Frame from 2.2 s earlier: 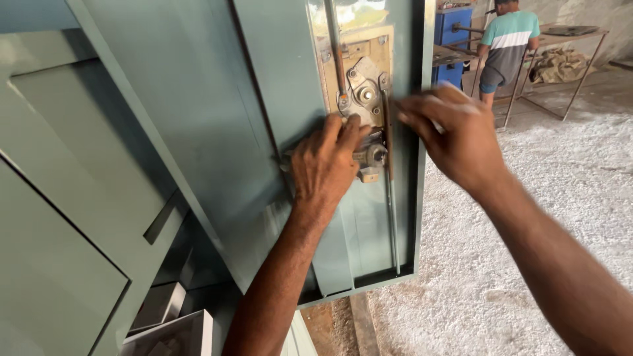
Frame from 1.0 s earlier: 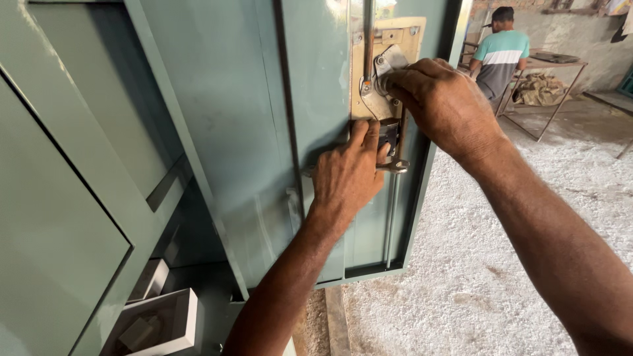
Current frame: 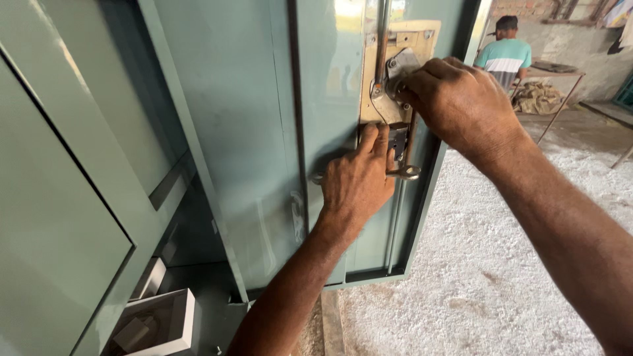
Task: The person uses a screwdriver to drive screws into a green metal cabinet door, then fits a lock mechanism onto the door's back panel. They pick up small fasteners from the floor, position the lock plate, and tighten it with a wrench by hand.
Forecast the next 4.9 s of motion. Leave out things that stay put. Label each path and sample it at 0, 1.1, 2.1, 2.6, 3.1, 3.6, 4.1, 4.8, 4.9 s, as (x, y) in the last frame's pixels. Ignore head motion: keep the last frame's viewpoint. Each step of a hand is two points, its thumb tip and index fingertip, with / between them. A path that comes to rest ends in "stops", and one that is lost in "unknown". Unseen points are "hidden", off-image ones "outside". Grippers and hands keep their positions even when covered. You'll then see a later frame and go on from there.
steel open-ended wrench: (367, 175) (366, 178) (368, 180) (365, 177) (390, 251) (381, 283) (366, 271) stops
left hand: (391, 155)/(378, 128) (390, 159)/(378, 129) (390, 160)/(381, 131) (387, 154)/(378, 127) (383, 253)/(391, 236) (375, 295)/(385, 272) (375, 288)/(384, 264) (380, 288)/(386, 270) (375, 289)/(380, 268)
right hand: (404, 98)/(411, 82) (405, 98)/(401, 80) (399, 107)/(418, 88) (426, 143)/(436, 145) (410, 285)/(407, 278) (396, 279)/(398, 290) (396, 274)/(395, 280) (397, 272)/(399, 276) (402, 272)/(401, 271)

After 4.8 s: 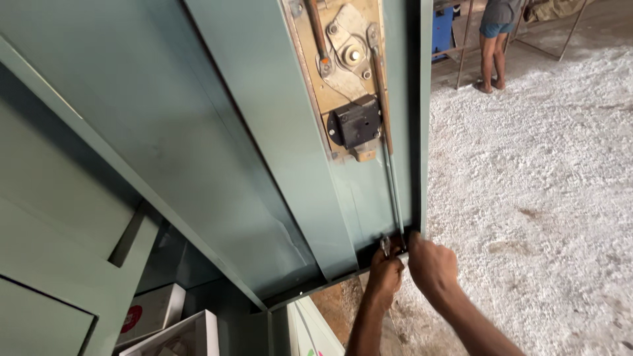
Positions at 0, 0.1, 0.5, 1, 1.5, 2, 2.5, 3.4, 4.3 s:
steel open-ended wrench: (386, 246) (385, 249) (373, 238) (345, 189) (350, 188) stops
small metal nut: hidden hidden (444, 164) (351, 60) (350, 57) (349, 57) (350, 59) hidden (348, 54)
left hand: (401, 264)/(404, 243) (397, 266)/(398, 243) (386, 215)/(381, 204) (367, 179)/(365, 143) (371, 175)/(369, 147) (370, 172)/(371, 142) (371, 172)/(374, 147) (371, 167)/(369, 156) (370, 169)/(371, 155)
right hand: (415, 246)/(418, 248) (419, 246)/(419, 244) (447, 175)/(449, 162) (362, 71)/(364, 53) (367, 69)/(355, 48) (364, 72)/(351, 48) (361, 65)/(357, 46) (369, 65)/(363, 32) (349, 72)/(383, 42)

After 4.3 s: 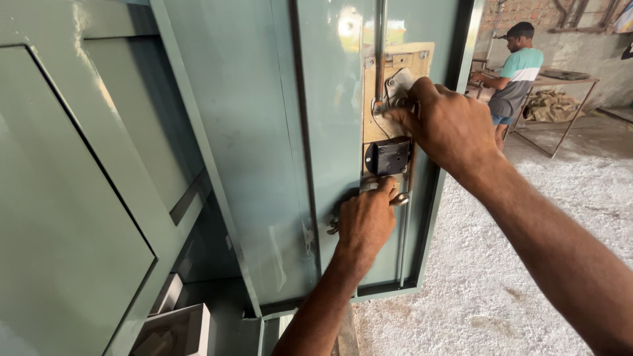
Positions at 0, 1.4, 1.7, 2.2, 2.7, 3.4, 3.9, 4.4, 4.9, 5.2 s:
steel open-ended wrench: (369, 212) (367, 213) (367, 212) (368, 214) (370, 142) (386, 146) (386, 155) (384, 155) (415, 161) (389, 141)
small metal nut: (394, 103) (398, 103) (399, 103) (401, 103) (401, 103) (413, 109) (416, 116) (408, 116) (440, 105) (423, 105)
green metal cabinet door: (319, 150) (319, 150) (319, 150) (319, 150) (309, 146) (305, 161) (306, 171) (305, 174) (314, 165) (311, 165)
left hand: (390, 199)/(391, 188) (383, 204)/(391, 182) (382, 204)/(391, 182) (388, 200)/(386, 177) (389, 125)/(397, 90) (389, 132)/(410, 99) (416, 127)/(405, 109) (415, 125)/(396, 109) (420, 136)/(438, 97) (397, 135)/(424, 100)
right hand: (393, 115)/(421, 100) (397, 113)/(407, 103) (392, 110)/(412, 94) (413, 100)/(422, 91) (389, 126)/(387, 111) (350, 123)/(347, 116) (345, 122)/(341, 116) (353, 131)/(348, 126) (356, 131)/(350, 128) (353, 126)/(346, 123)

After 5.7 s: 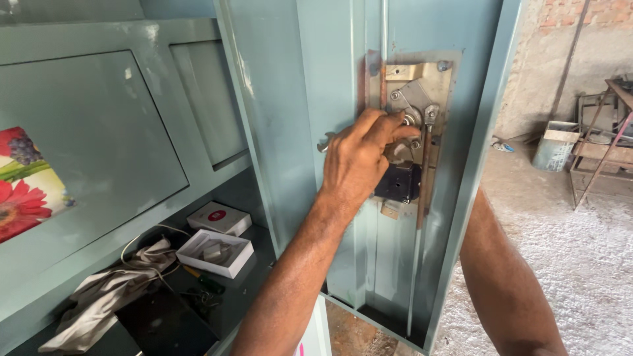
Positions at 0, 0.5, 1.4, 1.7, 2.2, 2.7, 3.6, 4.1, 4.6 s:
steel open-ended wrench: (364, 148) (367, 150) (375, 151) (372, 151) (378, 149) (369, 141) (509, 155) (477, 91) (474, 84)
green metal cabinet door: (362, 158) (359, 151) (351, 151) (355, 152) (350, 149) (350, 147) (336, 146) stops
left hand: (392, 131)/(397, 116) (391, 134)/(404, 114) (395, 138)/(407, 88) (393, 141)/(412, 93) (394, 137)/(406, 107) (385, 133)/(409, 106) (413, 171)/(394, 144) (427, 179)/(416, 152) (428, 196)/(415, 151)
right hand: (405, 128)/(404, 125) (405, 120)/(403, 119) (406, 106)/(401, 107) (407, 110)/(402, 113) (413, 116)/(408, 118) (417, 118)/(410, 124) (484, 164)/(491, 168) (473, 82)/(524, 47) (456, 94)/(459, 90)

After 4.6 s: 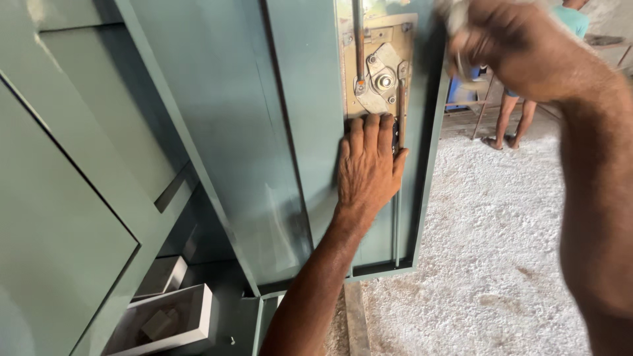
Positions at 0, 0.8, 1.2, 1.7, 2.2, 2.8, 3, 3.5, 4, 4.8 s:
steel open-ended wrench: (458, 35) (415, 49) (412, 54) (402, 127) (361, 140) (400, 43) (377, 45) (434, 85) (379, 129) (391, 89)
left hand: (406, 152)/(386, 115) (403, 151)/(387, 115) (400, 152)/(386, 115) (383, 171)/(384, 163) (395, 190)/(378, 155) (397, 162)/(389, 128) (385, 160)/(385, 126) (394, 164)/(386, 145) (389, 176)/(379, 152) (391, 164)/(385, 165)
right hand: (445, 46)/(439, 43) (427, 42)/(413, 40) (408, 44)/(397, 52) (399, 117)/(400, 120) (360, 138)/(354, 145) (400, 36)/(421, 15) (424, 13)/(392, 21) (441, 87)/(430, 76) (390, 136)/(372, 143) unknown

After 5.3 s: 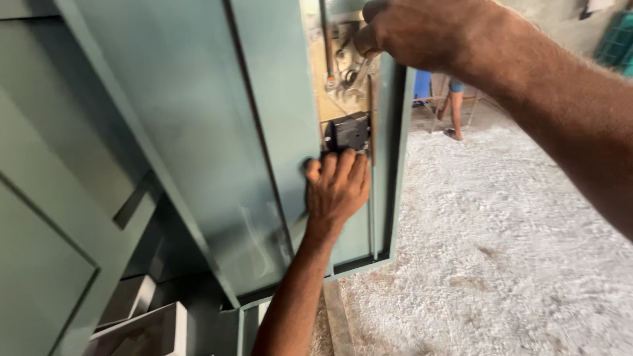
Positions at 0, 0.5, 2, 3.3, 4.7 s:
steel open-ended wrench: (370, 51) (367, 36) (320, 83) (387, 62) (362, 41)
small metal nut: (350, 76) (359, 76) (364, 73) (359, 77) (357, 76)
left hand: (363, 160)/(359, 160) (363, 160)/(358, 160) (360, 178)/(351, 152) (362, 189)/(358, 154) (406, 153)/(393, 160)
right hand: (371, 34)/(352, 41) (353, 12)/(363, 3) (314, 80)/(285, 75) (392, 58)/(395, 58) (385, 28)/(381, 30)

